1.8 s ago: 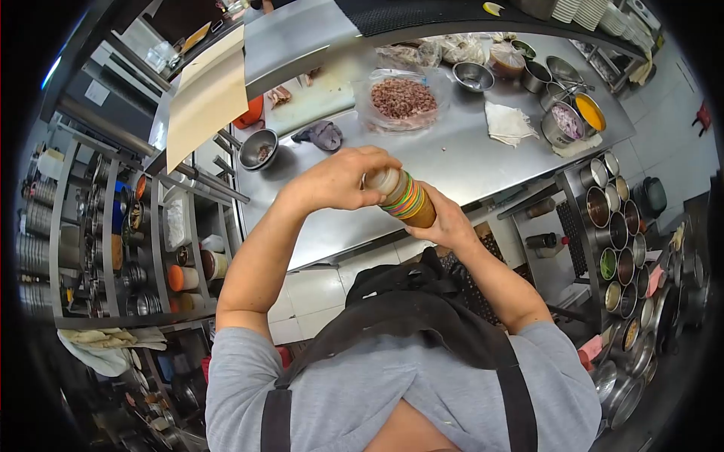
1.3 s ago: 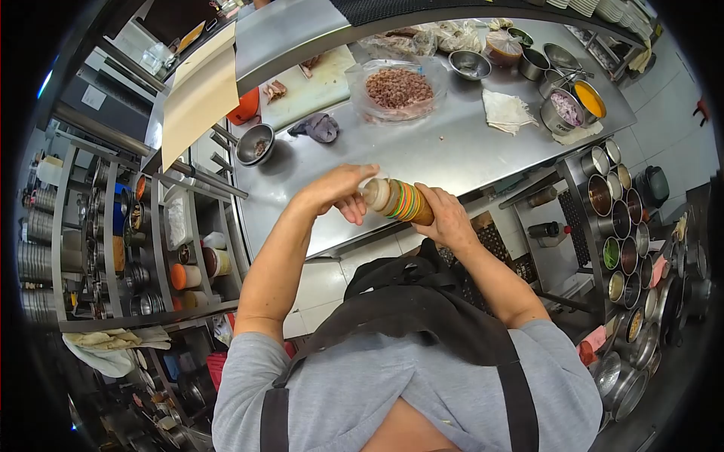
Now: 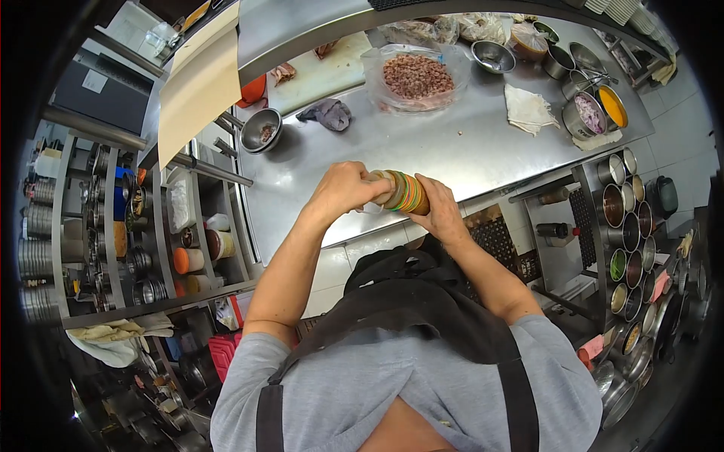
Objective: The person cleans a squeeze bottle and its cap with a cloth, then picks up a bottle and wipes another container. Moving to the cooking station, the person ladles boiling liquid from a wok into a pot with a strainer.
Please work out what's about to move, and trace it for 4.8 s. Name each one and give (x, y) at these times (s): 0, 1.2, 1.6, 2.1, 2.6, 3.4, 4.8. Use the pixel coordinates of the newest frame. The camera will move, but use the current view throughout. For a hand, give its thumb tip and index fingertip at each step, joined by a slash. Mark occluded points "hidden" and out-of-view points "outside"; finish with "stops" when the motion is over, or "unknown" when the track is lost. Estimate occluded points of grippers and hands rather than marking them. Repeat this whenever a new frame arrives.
squeeze bottle with colored bands: (406, 193) (410, 171) (421, 164) stops
translucent nozzle cap: (380, 188) (357, 155) (353, 196) (415, 210) (400, 211) (342, 193) (280, 210)
white cloth: (528, 108) (528, 108) (528, 108) (528, 108) (528, 108) (532, 100) (277, 256)
left hand: (390, 187)/(367, 190) (367, 148)/(352, 151) (358, 193)/(348, 187) (420, 223)/(426, 200) (405, 221)/(406, 200) (344, 184)/(334, 182) (287, 228)/(279, 191)
right hand: (411, 213)/(418, 175) (401, 196)/(420, 161) (427, 181)/(452, 148) (440, 151)/(438, 146) (480, 198)/(482, 195) (514, 116)/(514, 108) (290, 217)/(281, 210)

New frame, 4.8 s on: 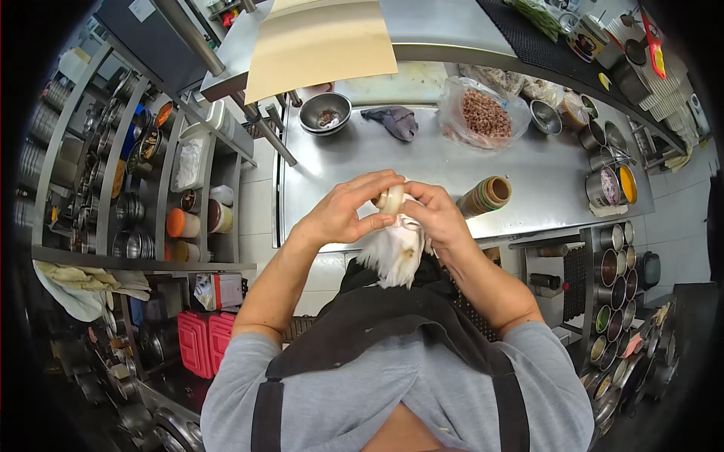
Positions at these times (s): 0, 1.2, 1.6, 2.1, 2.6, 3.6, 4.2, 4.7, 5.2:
translucent nozzle cap: (391, 199) (397, 189) (414, 191) (411, 185) (384, 166) (395, 194) (408, 212) (399, 206) (408, 193)
white cloth: (397, 245) (424, 197) (433, 242) (418, 217) (462, 180) (472, 228) (447, 234) (446, 227) (452, 241)
left hand: (391, 220)/(399, 179) (398, 210)/(407, 169) (406, 217)/(427, 186) (414, 203)/(409, 172) (365, 161)/(396, 160) (404, 205)/(394, 184) (412, 231)/(410, 197) (403, 231)/(408, 188) (414, 218)/(410, 172)
right hand: (395, 209)/(383, 200) (411, 205)/(400, 189) (411, 208)/(408, 193) (408, 211)/(408, 191) (451, 190)/(451, 164) (464, 210)/(457, 200) (431, 212)/(429, 196) (425, 212)/(421, 194) (433, 213)/(431, 200)

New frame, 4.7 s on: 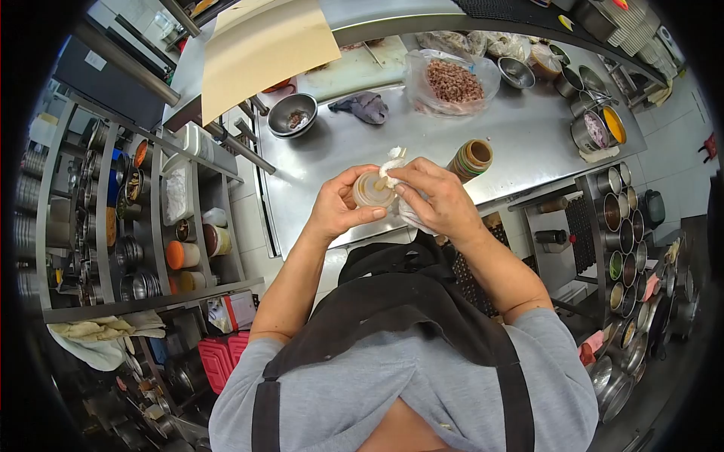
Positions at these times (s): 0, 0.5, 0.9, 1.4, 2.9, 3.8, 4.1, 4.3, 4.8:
translucent nozzle cap: (373, 190) (380, 175) (378, 176) (365, 175) (384, 200) (385, 183) (379, 176) (382, 178) (367, 177)
white cloth: (405, 201) (414, 213) (412, 222) (404, 217) (416, 227) (419, 213) (414, 221) (415, 221) (438, 197)
left hand: (382, 214)/(380, 170) (390, 199)/(379, 154) (384, 194)/(372, 158) (372, 194)/(355, 156) (378, 202)/(387, 183) (379, 200)/(379, 159) (388, 198)/(374, 158) (390, 197)/(379, 165) (371, 194)/(363, 160)
right hand: (400, 190)/(392, 174) (409, 190)/(405, 177) (403, 198)/(398, 186) (401, 204)/(397, 194) (408, 213)/(404, 197) (412, 192)/(409, 174) (405, 195)/(402, 182) (407, 194)/(403, 181) (438, 171)/(435, 160)

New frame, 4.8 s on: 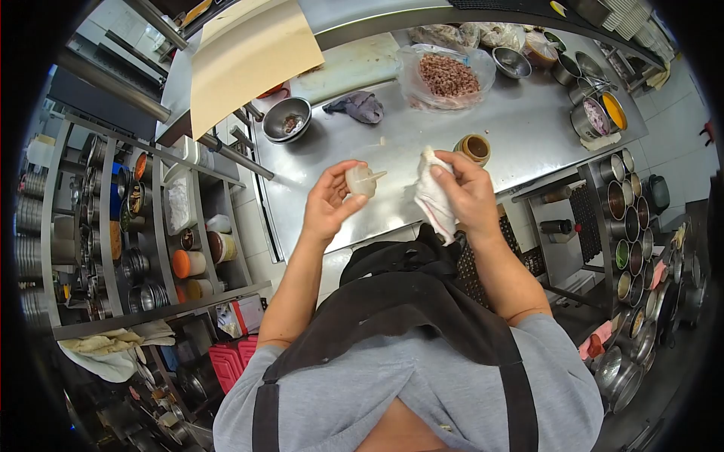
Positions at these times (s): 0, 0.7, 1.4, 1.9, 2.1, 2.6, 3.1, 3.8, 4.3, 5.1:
translucent nozzle cap: (361, 181) (374, 189) (372, 184) (366, 184) (371, 191) (368, 169) (357, 184) (362, 175) (368, 169) (359, 176)
white cloth: (434, 198) (406, 215) (418, 211) (413, 218) (407, 225) (403, 221) (395, 203) (402, 215) (393, 175) (412, 231)
left hand: (365, 198)/(356, 163) (351, 186)/(376, 171) (368, 188)/(369, 165) (346, 179)/(372, 165) (346, 181)/(377, 172) (371, 180)/(364, 150) (337, 182)/(359, 162) (330, 162)/(362, 155) (353, 168)/(364, 163) (341, 172)/(359, 159)
right hand: (432, 171)/(429, 159) (403, 198)/(393, 181) (415, 187)/(407, 170) (414, 197)/(405, 179) (407, 202)/(395, 183) (403, 198)/(390, 180) (396, 183)/(385, 165) (397, 194)/(390, 176) (393, 186)/(388, 166) (400, 206)/(397, 192)

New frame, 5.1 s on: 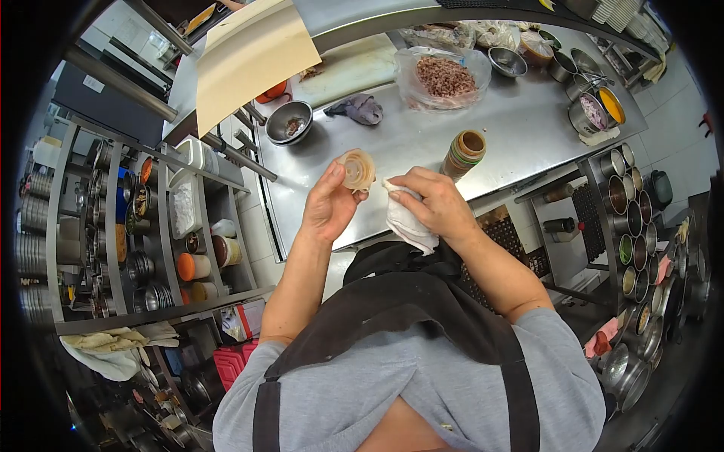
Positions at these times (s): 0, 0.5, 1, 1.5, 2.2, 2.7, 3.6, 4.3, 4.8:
translucent nozzle cap: (356, 169) (373, 174) (370, 176) (381, 171) (363, 170) (354, 163) (370, 174) (380, 179) (393, 179)
white cloth: (408, 221) (400, 218) (390, 179) (405, 208) (383, 174) (404, 182) (403, 183) (400, 208) (414, 203)
left hand: (339, 165)/(357, 154) (375, 177)/(377, 161) (366, 168)/(373, 159) (387, 186)/(381, 154) (350, 151)/(369, 148) (369, 180)/(341, 130) (381, 191)/(363, 133) (388, 204)/(365, 133) (395, 203)/(338, 122)
right hand: (396, 197)/(393, 185) (384, 194)/(377, 185) (397, 187)/(380, 173) (398, 172)/(387, 162) (381, 174)/(368, 156) (402, 164)/(396, 152) (401, 173)/(396, 156) (403, 171)/(393, 168) (402, 201)/(401, 181)

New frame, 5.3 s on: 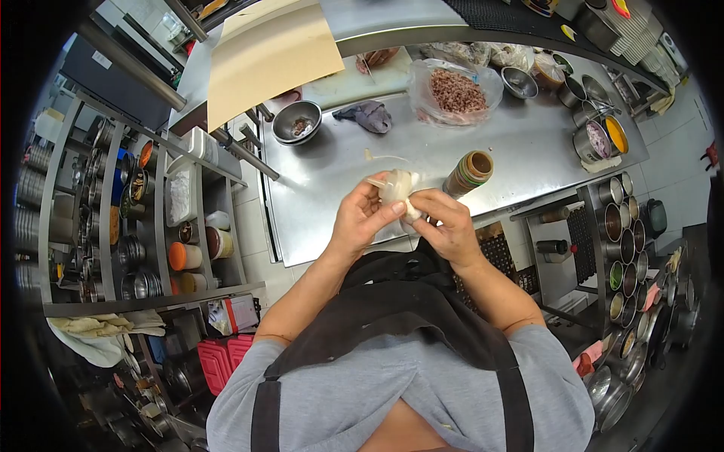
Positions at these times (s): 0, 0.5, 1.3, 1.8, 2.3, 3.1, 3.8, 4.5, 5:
translucent nozzle cap: (395, 189) (380, 186) (393, 195) (358, 178) (380, 187) (383, 193) (387, 191) (373, 184) (358, 190)
white cloth: (413, 207) (434, 203) (418, 224) (425, 218) (405, 226) (416, 225) (408, 219) (399, 225) (479, 222)
left hand: (402, 207)/(399, 178) (391, 210)/(375, 170) (396, 215)/(392, 177) (355, 191)/(361, 164) (388, 206)/(375, 169) (388, 213)/(383, 171) (394, 204)/(383, 174) (385, 200)/(366, 171) (364, 201)/(351, 178)
right hand: (414, 219)/(412, 201) (441, 192)/(439, 180) (422, 206)/(417, 196) (431, 208)/(429, 200) (413, 211)/(406, 193) (419, 199)/(415, 162) (416, 200)/(412, 170) (408, 209)/(401, 184) (495, 217)/(492, 207)

